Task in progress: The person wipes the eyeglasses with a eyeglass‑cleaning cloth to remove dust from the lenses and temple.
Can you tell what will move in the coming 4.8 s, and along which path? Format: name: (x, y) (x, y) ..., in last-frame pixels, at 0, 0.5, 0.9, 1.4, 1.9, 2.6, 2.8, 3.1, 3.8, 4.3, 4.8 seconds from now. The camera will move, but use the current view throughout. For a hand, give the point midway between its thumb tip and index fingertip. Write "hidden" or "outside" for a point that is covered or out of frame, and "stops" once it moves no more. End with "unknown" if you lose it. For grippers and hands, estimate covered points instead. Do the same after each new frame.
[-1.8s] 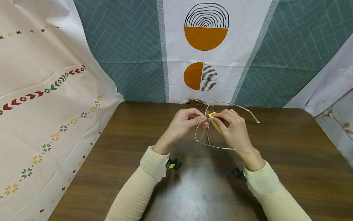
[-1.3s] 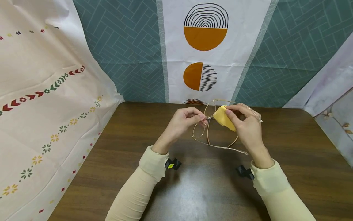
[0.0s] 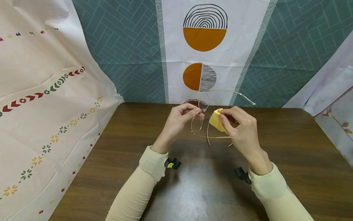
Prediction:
yellow cleaning cloth: (217, 120) (206, 128) (203, 126) (203, 132) (205, 125) (202, 137) (209, 130) (199, 128) (203, 127) (202, 132) (203, 127)
right hand: (218, 116) (204, 121) (202, 123) (199, 132) (206, 121) (199, 132) (206, 126) (200, 124) (202, 124) (200, 127) (202, 124)

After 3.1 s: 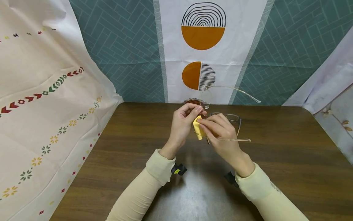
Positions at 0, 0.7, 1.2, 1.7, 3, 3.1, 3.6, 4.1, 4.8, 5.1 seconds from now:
gold wire-frame eyeglasses: (202, 109) (201, 108) (197, 105) (199, 105) (200, 108) (201, 109) (197, 105) (196, 105) (192, 104) (187, 104)
yellow cleaning cloth: (198, 128) (202, 126) (201, 131) (201, 127) (202, 127) (202, 128) (201, 131) (202, 134) (216, 124) (221, 125)
left hand: (200, 109) (199, 108) (195, 105) (197, 106) (199, 108) (200, 108) (195, 106) (194, 105) (190, 104) (183, 105)
right hand: (199, 123) (201, 123) (199, 127) (201, 123) (201, 124) (201, 124) (200, 126) (199, 129) (214, 118) (220, 120)

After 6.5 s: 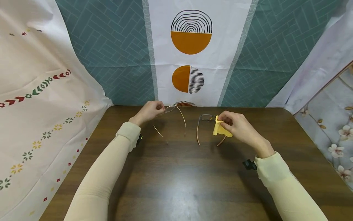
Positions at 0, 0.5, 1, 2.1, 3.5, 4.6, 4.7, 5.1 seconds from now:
gold wire-frame eyeglasses: (165, 110) (162, 113) (163, 116) stops
yellow cleaning cloth: (221, 128) (222, 129) (223, 129) (222, 123) (226, 121) (226, 122) (227, 122) (226, 119)
left hand: (163, 111) (159, 113) (160, 115) (194, 115) (200, 116) (210, 112) stops
right hand: (218, 124) (219, 125) (219, 125) (219, 119) (221, 114) (227, 115) stops

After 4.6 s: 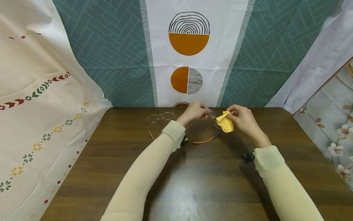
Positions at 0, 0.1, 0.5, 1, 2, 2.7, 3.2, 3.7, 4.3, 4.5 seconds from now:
dark-framed eyeglasses with orange temples: (214, 119) (215, 119) (214, 119) (211, 122) (209, 122) (207, 125) (204, 127) (199, 128) (195, 124) (194, 124)
yellow cleaning cloth: (225, 122) (226, 122) (224, 119) (226, 116) (217, 113) (209, 113) (206, 114) (200, 111) (196, 116) (197, 117)
left hand: (208, 113) (209, 113) (209, 113) (207, 111) (206, 110) (202, 106) (198, 108) (195, 109) (186, 105) (185, 104)
right hand: (225, 115) (225, 115) (224, 115) (227, 110) (223, 112) (214, 112) (205, 113) (198, 115) (196, 122) (199, 123)

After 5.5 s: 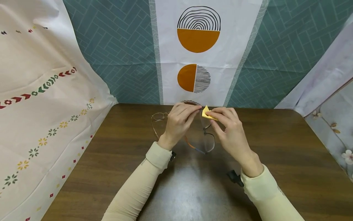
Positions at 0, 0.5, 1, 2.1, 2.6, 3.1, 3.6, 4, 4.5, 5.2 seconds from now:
dark-framed eyeglasses with orange temples: (206, 131) (201, 126) (202, 131) (201, 125) (201, 124) (206, 129) (207, 129) (205, 128) (201, 124) (206, 129)
yellow cleaning cloth: (208, 113) (204, 119) (218, 112) (205, 114) (212, 118) (210, 111) (205, 112) (204, 114) (205, 120) (209, 113)
left hand: (199, 109) (190, 103) (198, 108) (191, 104) (191, 103) (198, 107) (198, 108) (195, 106) (190, 102) (198, 107)
right hand: (207, 118) (204, 125) (221, 110) (207, 121) (214, 117) (215, 113) (205, 119) (205, 123) (207, 126) (210, 116)

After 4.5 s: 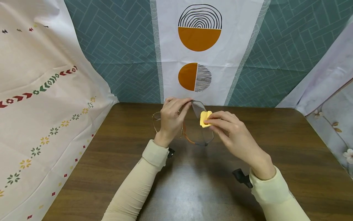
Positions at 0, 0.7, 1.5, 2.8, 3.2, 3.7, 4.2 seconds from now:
dark-framed eyeglasses with orange temples: (202, 123) (207, 128) (204, 126) (200, 119) (197, 116) (194, 114) (190, 112)
yellow cleaning cloth: (206, 119) (210, 112) (209, 117) (215, 116) (203, 116) (202, 120) (203, 125)
left hand: (191, 102) (199, 106) (195, 104) (188, 99) (184, 98) (181, 96) (176, 93)
right hand: (208, 125) (212, 115) (210, 123) (218, 113) (204, 121) (201, 129) (203, 134)

